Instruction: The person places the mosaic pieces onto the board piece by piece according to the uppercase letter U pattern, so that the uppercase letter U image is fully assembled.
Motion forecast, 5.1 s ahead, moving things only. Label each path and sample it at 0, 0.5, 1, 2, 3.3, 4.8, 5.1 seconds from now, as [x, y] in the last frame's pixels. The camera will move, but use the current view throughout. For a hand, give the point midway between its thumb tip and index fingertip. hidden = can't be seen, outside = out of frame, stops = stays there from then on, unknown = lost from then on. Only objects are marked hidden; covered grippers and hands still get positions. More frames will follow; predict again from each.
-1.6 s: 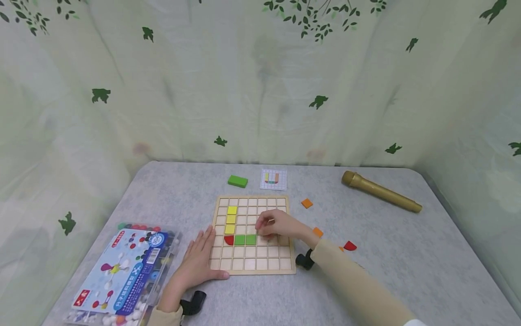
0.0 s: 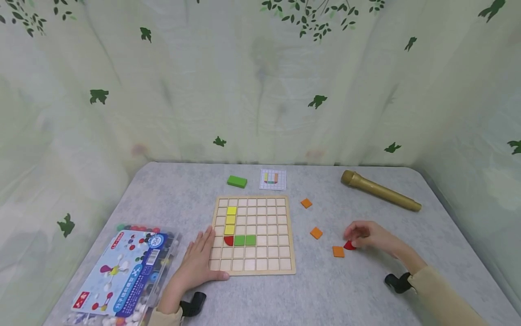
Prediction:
red quarter-circle tile: [349, 246] [350, 245] [344, 241] [298, 235] [260, 240] stops
right hand: [340, 240] [341, 246] [336, 242] [290, 232] [253, 237] [320, 231] [327, 235]

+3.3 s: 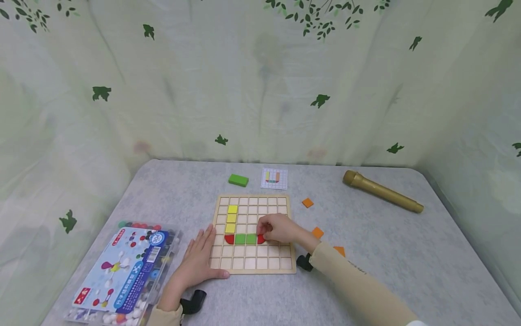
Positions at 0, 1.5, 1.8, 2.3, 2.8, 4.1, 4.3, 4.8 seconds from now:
orange square tile: [339, 251] [339, 251] [339, 251] [339, 252] [340, 252] [297, 228] [289, 226] [271, 224]
right hand: [254, 236] [321, 231] [328, 236] [330, 248] [329, 252] [288, 225] [281, 223] [263, 220]

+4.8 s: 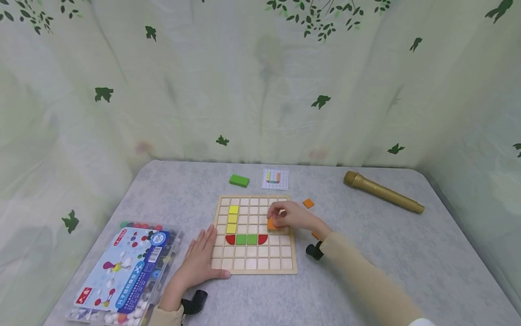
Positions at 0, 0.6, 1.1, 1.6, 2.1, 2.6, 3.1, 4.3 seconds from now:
orange square tile: [315, 235] [315, 235] [315, 235] [315, 235] [315, 235] [318, 234] [318, 234] [276, 219]
right hand: [264, 221] [255, 225] [256, 225] [279, 218] [314, 219] [311, 228] [311, 232] [268, 215]

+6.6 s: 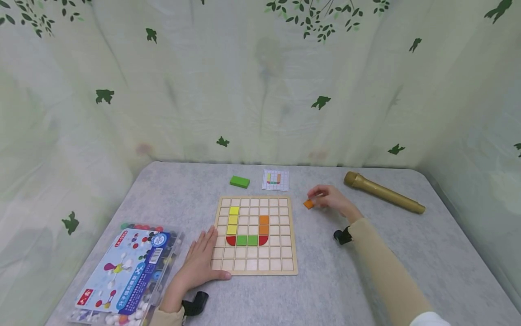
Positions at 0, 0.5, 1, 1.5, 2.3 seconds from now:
orange square tile: [309, 204] [310, 205] [304, 207] [277, 208] [264, 210]
right hand: [303, 199] [303, 204] [297, 205] [269, 205] [256, 208]

